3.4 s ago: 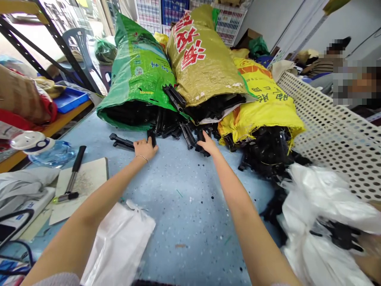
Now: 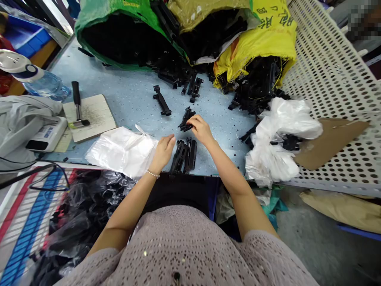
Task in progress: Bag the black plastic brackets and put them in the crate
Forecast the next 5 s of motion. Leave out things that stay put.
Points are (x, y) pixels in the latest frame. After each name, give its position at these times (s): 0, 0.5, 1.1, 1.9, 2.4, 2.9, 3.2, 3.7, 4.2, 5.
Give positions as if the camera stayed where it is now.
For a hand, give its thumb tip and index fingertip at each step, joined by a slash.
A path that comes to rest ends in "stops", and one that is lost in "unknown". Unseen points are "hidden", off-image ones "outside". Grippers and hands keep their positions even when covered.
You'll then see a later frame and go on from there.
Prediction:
black plastic bracket: (196, 90) (196, 90) (196, 90) (196, 90) (196, 90) (198, 91) (189, 132) (180, 124) (166, 152) (166, 162)
black plastic bracket: (162, 101) (162, 101) (162, 101) (168, 146) (160, 135) (172, 155) (176, 161) stops
black plastic bracket: (187, 119) (174, 146) (167, 148) (176, 155) (185, 162) stops
black plastic bracket: (190, 156) (190, 156) (190, 156) (190, 156) (190, 156) (190, 156) (190, 156) (190, 156) (190, 156) (210, 155)
left hand: (176, 137)/(176, 135) (176, 135)/(178, 134) (167, 140)/(163, 139) (170, 134)/(174, 137) (167, 131)/(160, 125) (172, 142)/(171, 137) (186, 131)/(181, 121) (183, 126)/(178, 114) (167, 140)/(172, 138) (163, 149)/(173, 154)
right hand: (193, 126)/(185, 124) (178, 128)/(181, 134) (170, 120)/(169, 123) (172, 124)/(176, 130) (178, 127)/(177, 138) (198, 99)/(194, 101) (190, 136)/(187, 137) (186, 138)/(185, 126) (181, 142)/(180, 155) (208, 162)/(205, 157)

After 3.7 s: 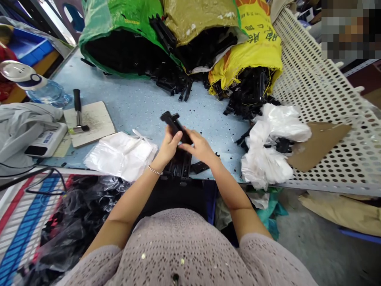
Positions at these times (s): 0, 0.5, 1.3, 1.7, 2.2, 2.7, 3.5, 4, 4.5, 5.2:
black plastic bracket: (176, 130) (164, 154) (164, 165) (176, 168) (156, 177) (151, 166) (136, 179) (82, 284) hidden hidden
black plastic bracket: (173, 165) (173, 165) (173, 165) (173, 165) (173, 165) (173, 165) (173, 165) (176, 165) (171, 139) (149, 147)
black plastic bracket: (201, 166) (201, 166) (206, 158) (203, 160) stops
clear plastic bag: hidden hidden hidden hidden (140, 162) (134, 161) (142, 169) (86, 283) hidden hidden
left hand: (180, 132)/(175, 120) (165, 145)/(169, 142) (160, 153)/(170, 158) (165, 173)/(162, 164) (150, 170)/(145, 170) (130, 166)/(129, 167) (143, 199)/(151, 183) (114, 246)/(114, 245) (111, 210)/(114, 211) (136, 160)/(136, 161)
right hand: (183, 143)/(182, 131) (177, 146)/(177, 158) (204, 165)/(202, 161) (175, 181)/(175, 169) (165, 184)/(161, 181) (160, 171)/(156, 172) (144, 184)/(143, 182) (179, 159)/(168, 157) (175, 133)/(174, 132) (155, 162)/(152, 160)

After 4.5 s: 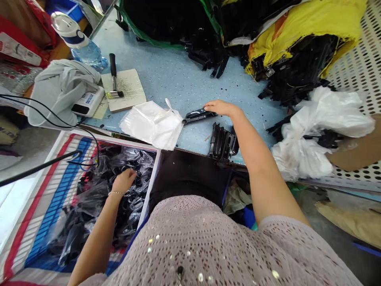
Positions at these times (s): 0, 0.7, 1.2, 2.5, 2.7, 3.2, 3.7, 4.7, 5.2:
black plastic bracket: (199, 116) (190, 113) (176, 142) hidden hidden hidden hidden hidden hidden
black plastic bracket: (215, 141) (215, 141) (215, 141) (202, 124) (201, 121) (199, 114) (177, 123) (179, 138) (132, 200)
clear plastic bag: hidden hidden hidden hidden hidden (166, 129) (164, 127) (175, 129) (130, 203)
left hand: (139, 173)/(141, 174) (167, 130)/(165, 131) (156, 131)/(161, 120) (152, 168)/(147, 177) (168, 142)/(166, 142) (168, 129)/(166, 129) (162, 133)/(165, 132) (171, 153)/(183, 139) (149, 188)/(149, 189)
right hand: (206, 109)/(203, 109) (192, 131)/(186, 130) (185, 148)/(177, 153) (205, 132)/(206, 122) (205, 132)/(209, 126) (202, 125)/(199, 124) (177, 133)/(178, 133) (184, 145)/(181, 146) (207, 152)/(200, 145)

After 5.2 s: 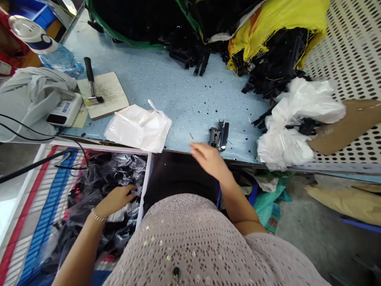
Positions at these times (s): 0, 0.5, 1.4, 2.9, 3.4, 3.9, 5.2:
black plastic bracket: (214, 137) (197, 140) (159, 116) hidden hidden hidden hidden
black plastic bracket: (223, 135) (223, 135) (223, 135) (222, 135) (204, 138) (164, 121) (160, 136)
clear plastic bag: hidden hidden hidden (152, 130) (153, 126) (152, 132) (161, 132)
left hand: (140, 193)/(140, 194) (139, 187)/(134, 194) (153, 132)/(153, 133) unknown
right hand: (193, 151)/(186, 144) (204, 137)/(199, 133) (163, 130)/(164, 131) (228, 135)/(219, 126) (214, 146)/(213, 139) (169, 130)/(165, 133) (162, 159)/(162, 145)

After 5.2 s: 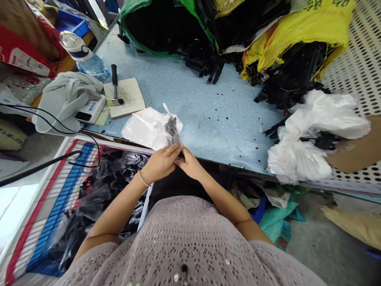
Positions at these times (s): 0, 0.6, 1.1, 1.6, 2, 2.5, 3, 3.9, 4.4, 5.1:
black plastic bracket: hidden hidden hidden hidden (228, 87) (262, 121) (220, 140) (204, 140) (216, 136) (216, 136)
black plastic bracket: hidden hidden hidden hidden (210, 93) (222, 118) (222, 118) (217, 119) (210, 126) (197, 138)
black plastic bracket: hidden hidden hidden hidden (215, 79) (226, 113) stops
black plastic bracket: hidden hidden hidden hidden (221, 73) (232, 99) stops
black plastic bracket: hidden hidden hidden hidden (203, 74) (209, 99) (202, 101) stops
black plastic bracket: hidden hidden hidden hidden (196, 65) (208, 88) (204, 89) stops
right hand: (172, 160)/(173, 147) (206, 140)/(206, 138) (207, 128)/(204, 126) (212, 58)/(213, 58) (221, 86)/(218, 88) (266, 106)/(263, 104) (231, 136)/(226, 132) (217, 127)/(218, 129) (218, 130)/(212, 131) (210, 133)/(210, 131)

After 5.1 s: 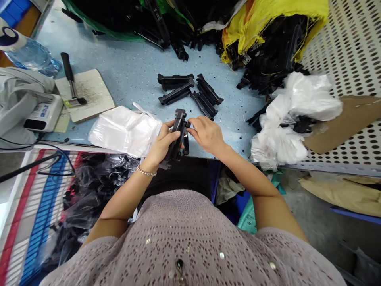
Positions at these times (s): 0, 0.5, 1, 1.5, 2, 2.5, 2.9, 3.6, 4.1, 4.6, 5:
black plastic bracket: (175, 138) (164, 133) (178, 133) (194, 132) (213, 132) stops
black plastic bracket: (204, 105) (204, 105) (181, 125) (174, 135) (167, 133) hidden hidden (182, 139) hidden hidden hidden
black plastic bracket: (210, 89) (210, 89) (210, 89) (210, 89) (206, 88) (193, 120) (182, 126) (163, 128) (185, 137) hidden hidden
black plastic bracket: (176, 95) (176, 95) (176, 95) (176, 95) (176, 95) (176, 95) (176, 95) (176, 95) (176, 93) (161, 118) (175, 138)
left hand: (178, 131)/(176, 122) (166, 130)/(164, 124) unknown
right hand: (186, 133)/(188, 129) (192, 120)/(192, 124) (198, 131)/(194, 133) (187, 129)/(186, 144) (204, 103)/(203, 103) (199, 130)/(195, 134) (193, 129)/(193, 129) (186, 138)/(188, 145) (191, 103)/(185, 99) (175, 121)/(174, 122) (187, 115)/(187, 129)

